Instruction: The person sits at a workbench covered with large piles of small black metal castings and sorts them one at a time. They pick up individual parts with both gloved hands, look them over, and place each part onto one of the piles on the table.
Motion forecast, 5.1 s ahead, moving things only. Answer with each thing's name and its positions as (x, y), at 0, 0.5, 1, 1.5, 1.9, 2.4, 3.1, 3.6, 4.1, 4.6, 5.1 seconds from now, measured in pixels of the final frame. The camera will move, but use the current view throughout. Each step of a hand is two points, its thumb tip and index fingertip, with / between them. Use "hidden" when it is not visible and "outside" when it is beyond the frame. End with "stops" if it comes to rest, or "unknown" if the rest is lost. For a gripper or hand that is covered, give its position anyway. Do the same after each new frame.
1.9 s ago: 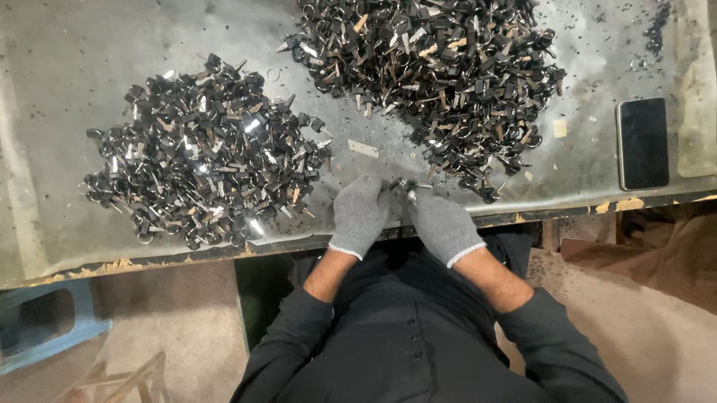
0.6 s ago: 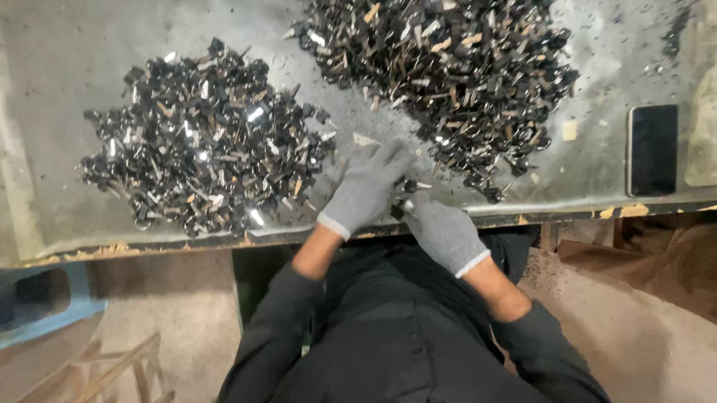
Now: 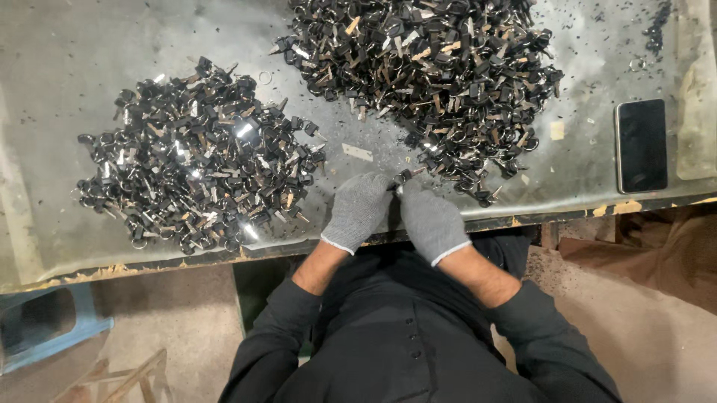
small metal hand tool: (400, 190) (401, 188) (408, 175) (399, 195) (406, 209) (397, 186) (401, 183) (397, 192) (418, 188) (405, 185) (400, 193)
black-headed keys on ring: hidden hidden hidden hidden (424, 153) (399, 173) (387, 172) (395, 177) hidden hidden hidden
left hand: (387, 194)/(389, 181) (387, 196)/(388, 183) (383, 196)/(379, 172) (384, 198)/(380, 196) (423, 166)/(417, 151) (381, 190)/(384, 177) (384, 192)/(382, 187) (389, 199)/(381, 197) (391, 183)/(385, 162) (384, 192)/(384, 180) (358, 161)/(359, 145)
right hand: (411, 193)/(419, 190) (407, 200)/(413, 187) (401, 187)/(413, 177) (398, 205)/(412, 198) (404, 220)/(415, 206) (393, 201)/(406, 191) (400, 199)/(406, 191) (399, 207)/(406, 185) (412, 197)/(427, 189) (400, 202)/(411, 186) (403, 199)/(413, 186)

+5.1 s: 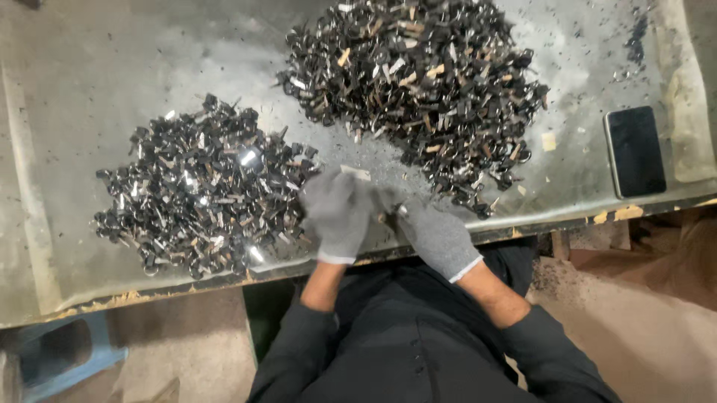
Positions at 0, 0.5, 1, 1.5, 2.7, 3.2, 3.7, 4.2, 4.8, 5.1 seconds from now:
small metal hand tool: (401, 210) (411, 205) (398, 205) (401, 204) (399, 199) (413, 203) (402, 205) (394, 207) (397, 212) (397, 245)
left hand: (357, 182)/(357, 167) (390, 202)/(390, 193) (386, 207)/(388, 198) (388, 210)/(391, 197) (387, 201)/(386, 194) (389, 207)/(385, 196) (383, 209)/(389, 196) (381, 213)/(387, 194) (387, 218)/(383, 215) (393, 205)/(402, 194)
right hand: (404, 217)/(413, 204) (419, 216)/(422, 211) (402, 211)/(413, 207) (408, 215)/(414, 206) (415, 202)/(417, 197) (406, 210)/(417, 204) (409, 209)/(419, 203) (399, 221)/(408, 210) (401, 223)/(413, 214) (403, 259)/(408, 241)

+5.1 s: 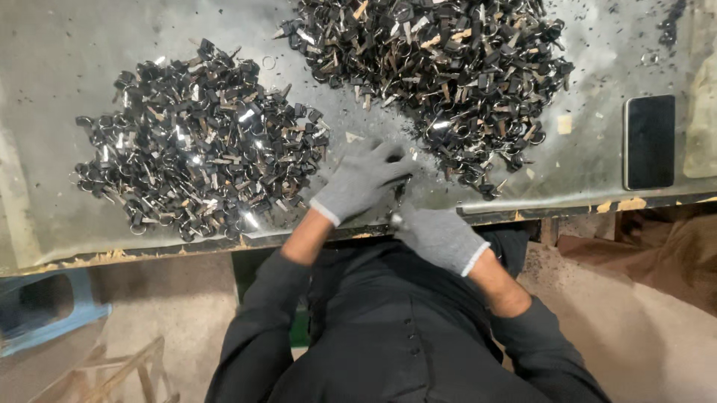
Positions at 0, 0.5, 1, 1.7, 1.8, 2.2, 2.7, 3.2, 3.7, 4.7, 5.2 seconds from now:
small metal hand tool: (397, 221) (405, 191) (409, 194) (418, 183) (419, 182) (425, 176) (403, 181) (409, 179) (405, 182) (416, 183) (424, 174)
black-headed keys on ring: (402, 181) (407, 166) (407, 175) hidden hidden hidden hidden hidden hidden hidden hidden
black-headed keys on ring: hidden hidden hidden hidden (428, 140) (405, 178) (396, 174) (399, 170) (398, 165) hidden hidden
left hand: (397, 179)/(408, 168) (392, 191)/(401, 173) (393, 194)/(387, 187) (422, 157)/(408, 156) (445, 140)/(428, 135) (394, 182)/(399, 169) (385, 188)/(387, 176) (387, 189)/(390, 162) (389, 183)/(385, 179) (401, 170)/(404, 162) (393, 181)/(391, 165)
right hand: (401, 235)/(408, 217) (418, 204)/(419, 196) (415, 203)/(424, 194) (411, 213)/(416, 203) (408, 214)/(414, 209) (421, 189)/(432, 182) (409, 188)/(420, 181) (409, 192)/(416, 183) (411, 191)/(422, 176) (414, 192)/(426, 191) (415, 187)/(431, 184)

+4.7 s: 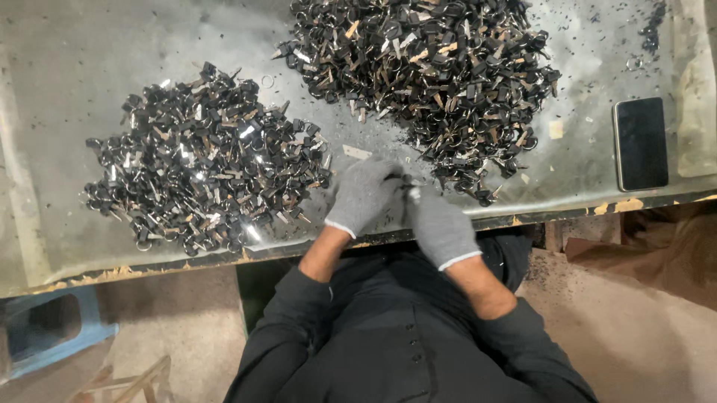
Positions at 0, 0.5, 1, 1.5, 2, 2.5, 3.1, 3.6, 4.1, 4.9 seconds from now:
small metal hand tool: (414, 194) (422, 184) (396, 192) (406, 186) (409, 187) (402, 196) (395, 196) (394, 199) (400, 198) (403, 198)
black-headed keys on ring: hidden hidden hidden hidden hidden hidden (397, 171) (398, 175) (399, 178) (399, 191)
left hand: (399, 181)/(401, 173) (391, 192)/(388, 176) (382, 195)/(383, 183) (387, 194)/(388, 183) (387, 196)/(388, 184) (385, 199)/(389, 181) (378, 196)/(379, 164) (381, 200)/(395, 184) (386, 199)/(379, 197) (390, 208)/(385, 207)
right hand: (413, 202)/(425, 201) (413, 197)/(429, 194) (409, 199)/(419, 181) (413, 199)/(420, 196) (398, 204)/(408, 193) (411, 203)/(417, 183) (400, 205)/(410, 197) (401, 207)/(410, 198) (404, 206)/(416, 188) (408, 202)/(418, 193)

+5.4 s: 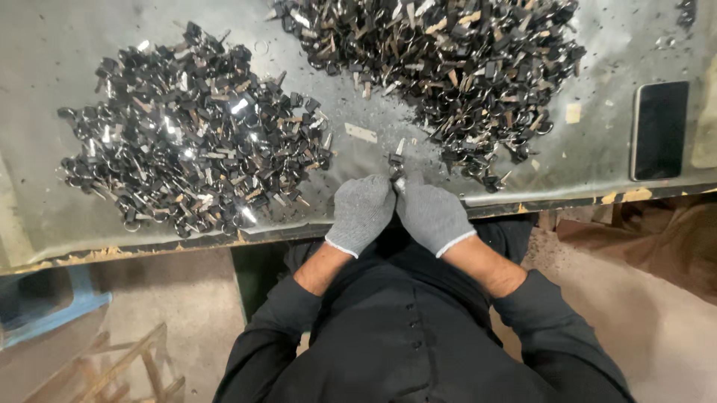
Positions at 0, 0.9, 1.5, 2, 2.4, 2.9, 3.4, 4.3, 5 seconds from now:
small metal hand tool: (400, 184) (404, 176) (409, 183) (409, 167) (406, 165) (402, 164) (401, 174) (408, 177) (405, 183)
left hand: (390, 192)/(384, 193) (421, 110)/(433, 100) (388, 174)/(388, 154) (387, 169)/(392, 154) (392, 180)/(399, 160) (387, 173)/(392, 162) (381, 170)/(382, 143) (388, 174)/(382, 165) (376, 171)/(366, 138)
right hand: (407, 190)/(419, 165) (405, 188)/(413, 165) (408, 196)/(421, 158) (404, 178)/(417, 165) (416, 180)/(420, 174) (418, 175)/(422, 168) (419, 175)/(412, 151) (412, 184)/(419, 162) (404, 195)/(410, 164)

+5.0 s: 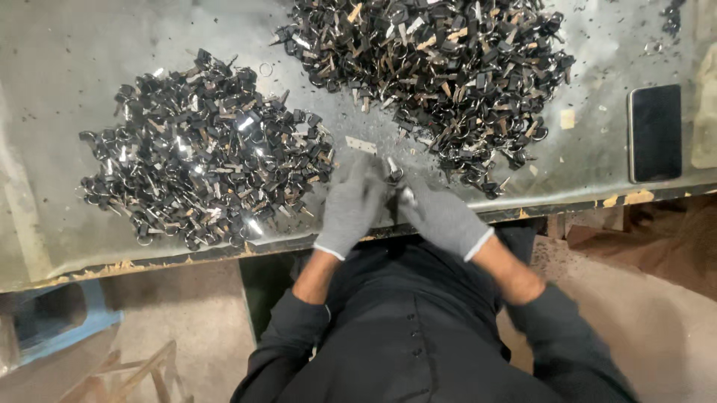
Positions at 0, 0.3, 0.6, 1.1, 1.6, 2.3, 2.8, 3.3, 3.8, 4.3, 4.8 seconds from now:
small metal hand tool: (407, 195) (394, 201) (407, 184) (404, 183) (397, 184) (399, 187) (403, 179) (417, 184) (405, 185) (405, 180) (415, 167)
black-headed keys on ring: hidden (406, 173) (390, 162) (394, 167) (397, 164) (403, 165) hidden hidden hidden hidden hidden
left hand: (378, 184)/(368, 152) (393, 174)/(396, 145) (383, 184)/(386, 171) (385, 190)/(389, 177) (383, 186)/(396, 169) (388, 195)/(384, 194) (370, 169)/(365, 174) (402, 175)/(400, 165) (387, 191)/(391, 180) (391, 190)/(394, 175) (389, 191)/(378, 159)
right hand: (406, 207)/(411, 176) (394, 211)/(405, 197) (402, 194)/(415, 178) (407, 193)/(420, 187) (408, 191)/(413, 183) (419, 193)/(423, 171) (404, 190)/(412, 182) (414, 199)/(425, 162) (411, 191)/(421, 185) (413, 192)/(423, 184) (409, 177)/(418, 166)

